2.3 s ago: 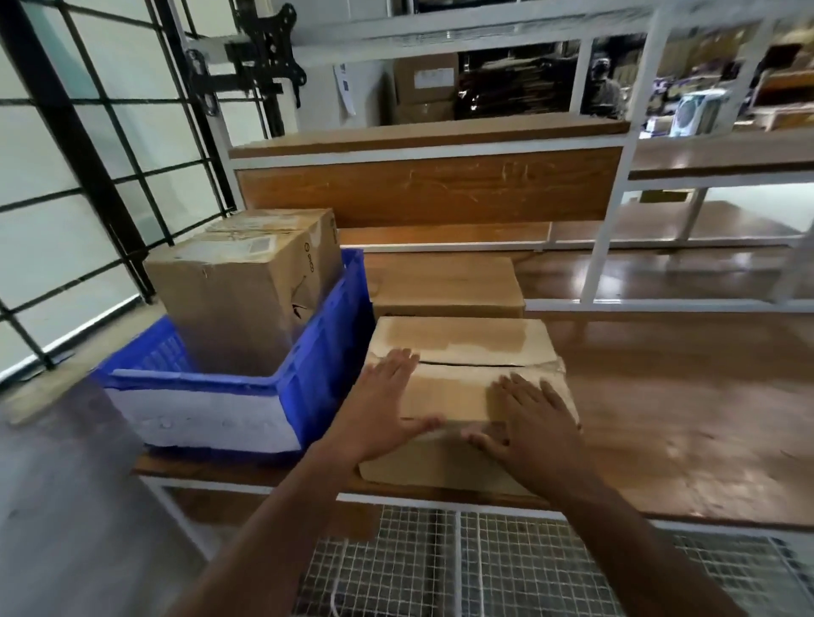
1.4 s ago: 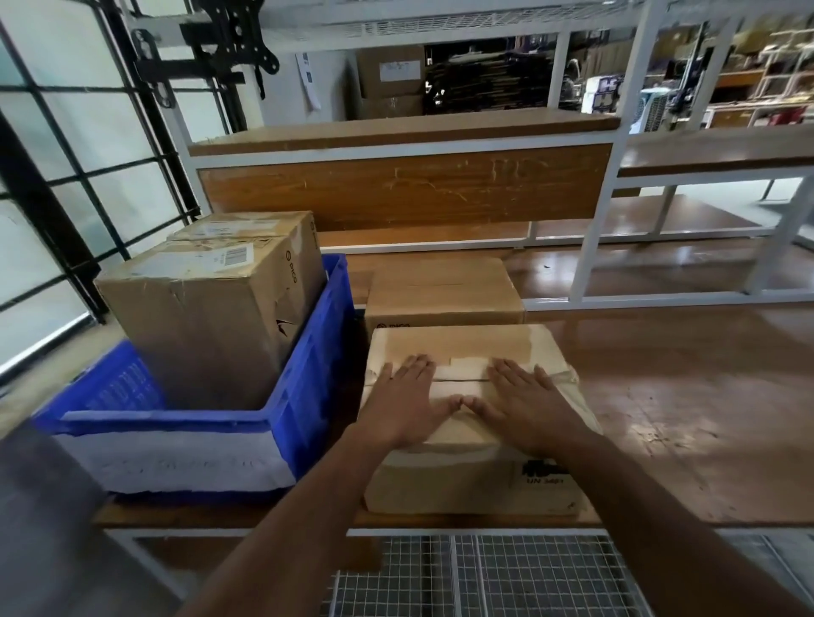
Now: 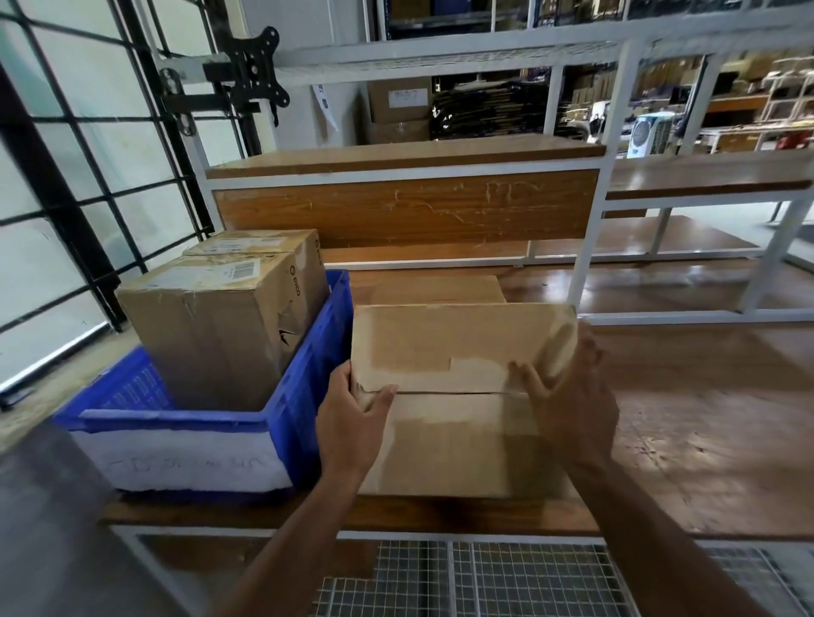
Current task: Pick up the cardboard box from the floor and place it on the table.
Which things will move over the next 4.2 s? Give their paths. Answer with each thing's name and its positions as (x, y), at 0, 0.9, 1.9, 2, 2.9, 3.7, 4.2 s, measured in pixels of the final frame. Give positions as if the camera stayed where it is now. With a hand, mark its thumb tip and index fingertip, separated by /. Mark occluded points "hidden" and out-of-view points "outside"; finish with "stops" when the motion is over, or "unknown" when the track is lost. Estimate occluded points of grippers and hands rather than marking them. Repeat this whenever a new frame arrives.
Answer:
taped brown cardboard box: (463, 399) (452, 394) (450, 392) (449, 392) (451, 394) (444, 375) (449, 411)
left hand: (393, 384)/(359, 363) (429, 355)/(414, 328) (411, 346)/(387, 315) (410, 346)/(386, 313) (414, 340)/(395, 310) (406, 372)/(344, 316) (405, 444)/(362, 394)
right hand: (517, 366)/(582, 321) (445, 351)/(450, 328) (475, 340)/(502, 317) (477, 339)/(504, 315) (475, 337)/(502, 313) (495, 362)/(553, 303) (489, 452)/(540, 397)

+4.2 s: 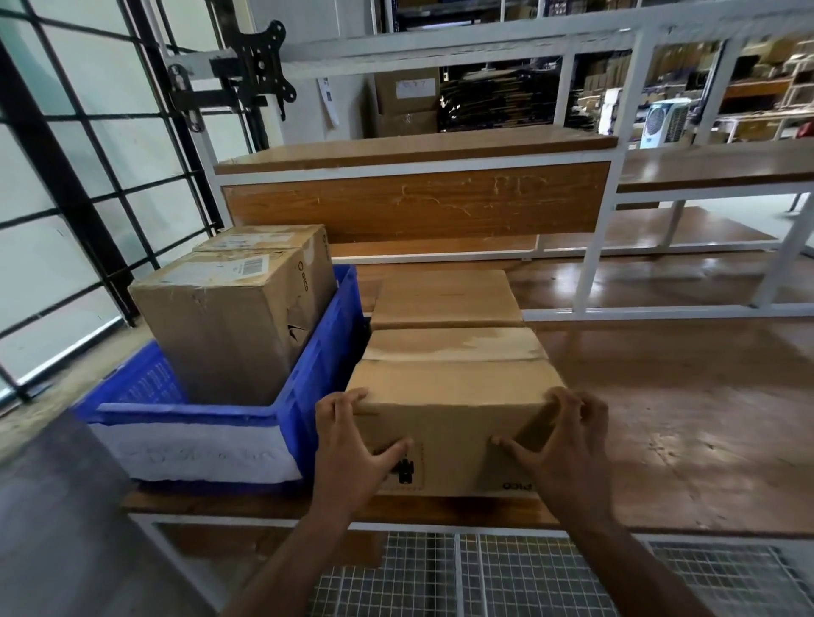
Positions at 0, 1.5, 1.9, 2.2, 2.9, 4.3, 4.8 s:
taped brown cardboard box: (455, 407) (460, 410) (461, 412) (459, 411) (463, 413) (458, 390) (460, 388)
left hand: (412, 439)/(369, 390) (460, 384)/(455, 351) (440, 370)/(416, 339) (429, 370)/(405, 338) (431, 359)/(401, 333) (409, 379)/(340, 335) (438, 350)/(423, 336)
right hand: (495, 448)/(547, 394) (465, 384)/(466, 355) (488, 373)/(516, 345) (484, 372)/(510, 343) (490, 361)/(518, 338) (495, 380)/(538, 346) (465, 348)/(473, 347)

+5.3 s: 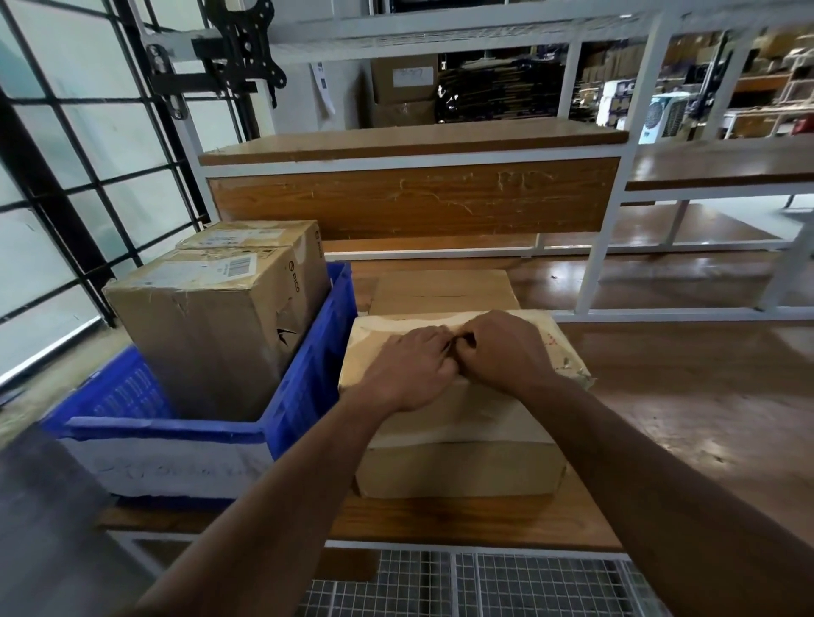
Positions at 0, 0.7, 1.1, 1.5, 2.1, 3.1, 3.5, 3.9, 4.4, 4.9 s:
taped brown cardboard box: (462, 402) (460, 403) (462, 404) (462, 404) (457, 401) (468, 370) (467, 386) (457, 388) (458, 381) (458, 381)
left hand: (452, 353)/(455, 332) (409, 350)/(386, 318) (406, 349)/(400, 326) (442, 354)/(444, 332) (410, 384)/(393, 359) (406, 406)/(362, 374) (404, 431)/(385, 417) (419, 330)/(383, 269) (435, 334)/(415, 302) (434, 338)/(412, 306)
right hand: (461, 338)/(468, 350) (496, 341)/(527, 322) (490, 343)/(497, 349) (445, 355)/(443, 344) (504, 381)/(526, 362) (529, 357)/(568, 310) (456, 373)/(455, 316) (460, 350)/(479, 295) (467, 344)/(487, 315) (467, 340)/(487, 313)

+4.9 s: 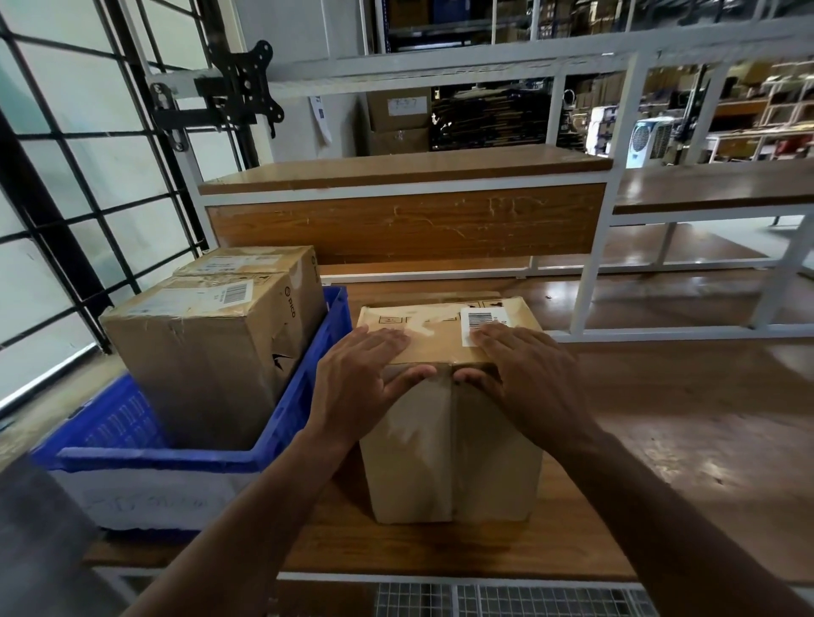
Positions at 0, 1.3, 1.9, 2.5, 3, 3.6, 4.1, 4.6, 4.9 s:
taped brown cardboard box: (452, 406) (447, 390) (447, 412) (442, 426) (441, 422) (440, 418) (438, 420) (447, 421) (488, 400)
left hand: (427, 363)/(405, 331) (358, 437)/(360, 421) (317, 390)/(324, 381) (328, 389)/(357, 380) (424, 382)/(394, 342) (423, 379)/(394, 344) (419, 382)/(394, 344) (353, 379)/(325, 345) (379, 439)/(388, 454)
right hand: (459, 365)/(479, 337) (541, 414)/(532, 398) (570, 372)/(533, 374) (558, 374)/(525, 357) (441, 391)/(463, 338) (441, 381)/(460, 348) (442, 385)/(459, 347) (456, 386)/(471, 344) (540, 366)/(553, 332)

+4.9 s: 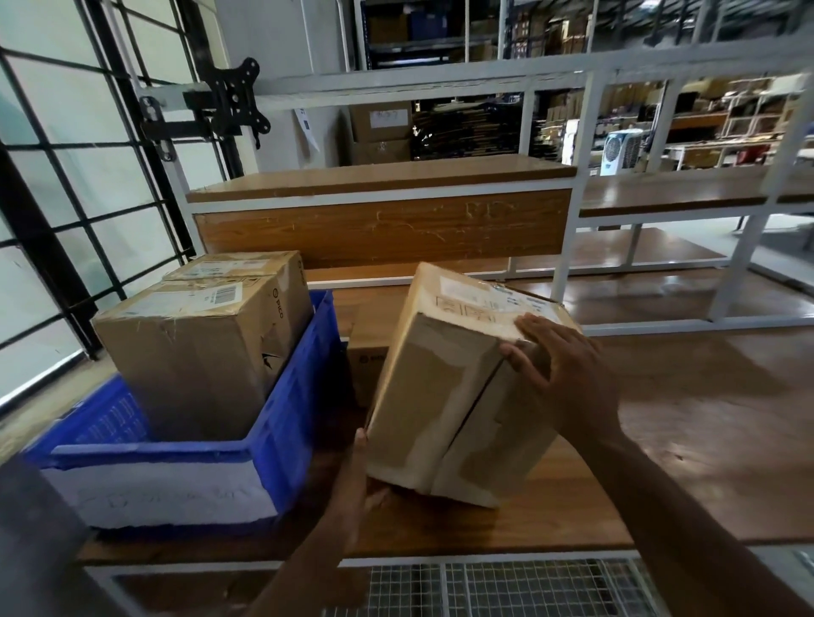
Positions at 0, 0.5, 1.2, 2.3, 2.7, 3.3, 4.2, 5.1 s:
taped brown cardboard box: (466, 384) (503, 382) (597, 378) (589, 339) (597, 334) (581, 324) (582, 334) hidden
left hand: (366, 427)/(375, 442) (436, 428)/(409, 403) (535, 398)/(487, 357) (563, 341)/(516, 304) (577, 348)/(564, 320) (556, 347)/(554, 326) (466, 431)/(429, 396) outside
right hand: (508, 347)/(520, 319) (622, 354)/(615, 348) (706, 363)/(696, 390) (643, 326)/(647, 327) (609, 336)/(602, 331) (583, 331)/(576, 326) (460, 419)/(448, 396) outside

